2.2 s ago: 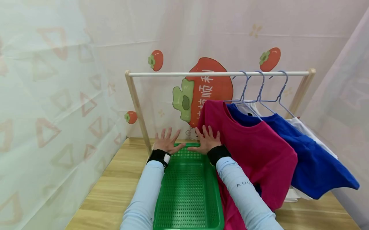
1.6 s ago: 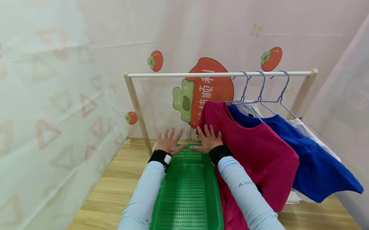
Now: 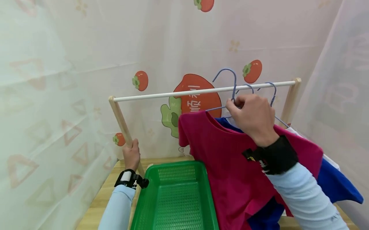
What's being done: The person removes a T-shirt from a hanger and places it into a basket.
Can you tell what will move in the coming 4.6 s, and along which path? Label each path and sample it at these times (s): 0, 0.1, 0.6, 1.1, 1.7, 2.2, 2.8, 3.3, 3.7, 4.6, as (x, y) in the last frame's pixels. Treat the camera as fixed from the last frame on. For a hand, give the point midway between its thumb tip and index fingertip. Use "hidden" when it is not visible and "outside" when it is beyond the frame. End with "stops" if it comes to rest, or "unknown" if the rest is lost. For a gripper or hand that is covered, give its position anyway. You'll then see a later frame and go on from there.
magenta T-shirt: (242, 169) (245, 175) (243, 204) (249, 208) (253, 213) (254, 214) (253, 221) (245, 221) (241, 219) (179, 200)
blue wire hanger: (235, 115) (239, 119) (253, 174) (264, 181) (260, 173) (220, 134) (214, 124) stops
left hand: (133, 145) (133, 144) (168, 161) (210, 180) (215, 180) (255, 207) (243, 202) (221, 201) (235, 191) (155, 158)
right hand: (229, 107) (232, 111) (248, 168) (260, 175) (266, 166) (217, 128) (212, 114) (230, 220) (240, 207) unknown

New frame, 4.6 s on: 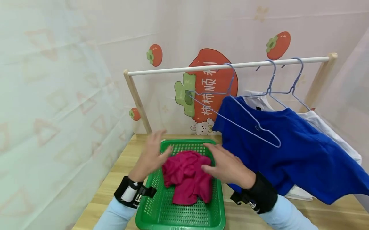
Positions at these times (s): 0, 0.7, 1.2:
blue T-shirt: (285, 153) (278, 154) (278, 150)
blue wire hanger: (269, 101) (269, 100) (287, 95)
left hand: (166, 136) (146, 108) (145, 108)

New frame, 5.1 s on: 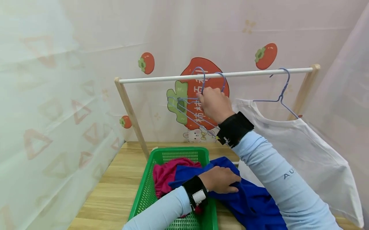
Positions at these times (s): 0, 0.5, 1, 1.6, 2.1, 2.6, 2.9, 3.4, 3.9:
blue T-shirt: (242, 198) (237, 194) (234, 193) (184, 179) (179, 183) stops
white T-shirt: (297, 153) (297, 153) (297, 153) (297, 153) (297, 153) (279, 157) (286, 151) (286, 187) (273, 189)
blue wire hanger: (280, 109) (280, 109) (280, 109) (280, 109) (280, 109) (275, 108) (298, 100) (317, 166) (278, 178)
left hand: (237, 190) (228, 191) (234, 187) (179, 159) (133, 123) (138, 123) (138, 124) (138, 123) (149, 143)
right hand: (197, 99) (230, 181) (240, 196) (191, 170) (249, 134) (274, 99) (298, 87) (317, 162) (273, 175)

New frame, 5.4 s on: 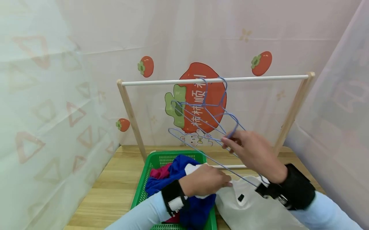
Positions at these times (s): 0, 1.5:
blue wire hanger: (222, 153) (188, 118)
right hand: (221, 143) (249, 215)

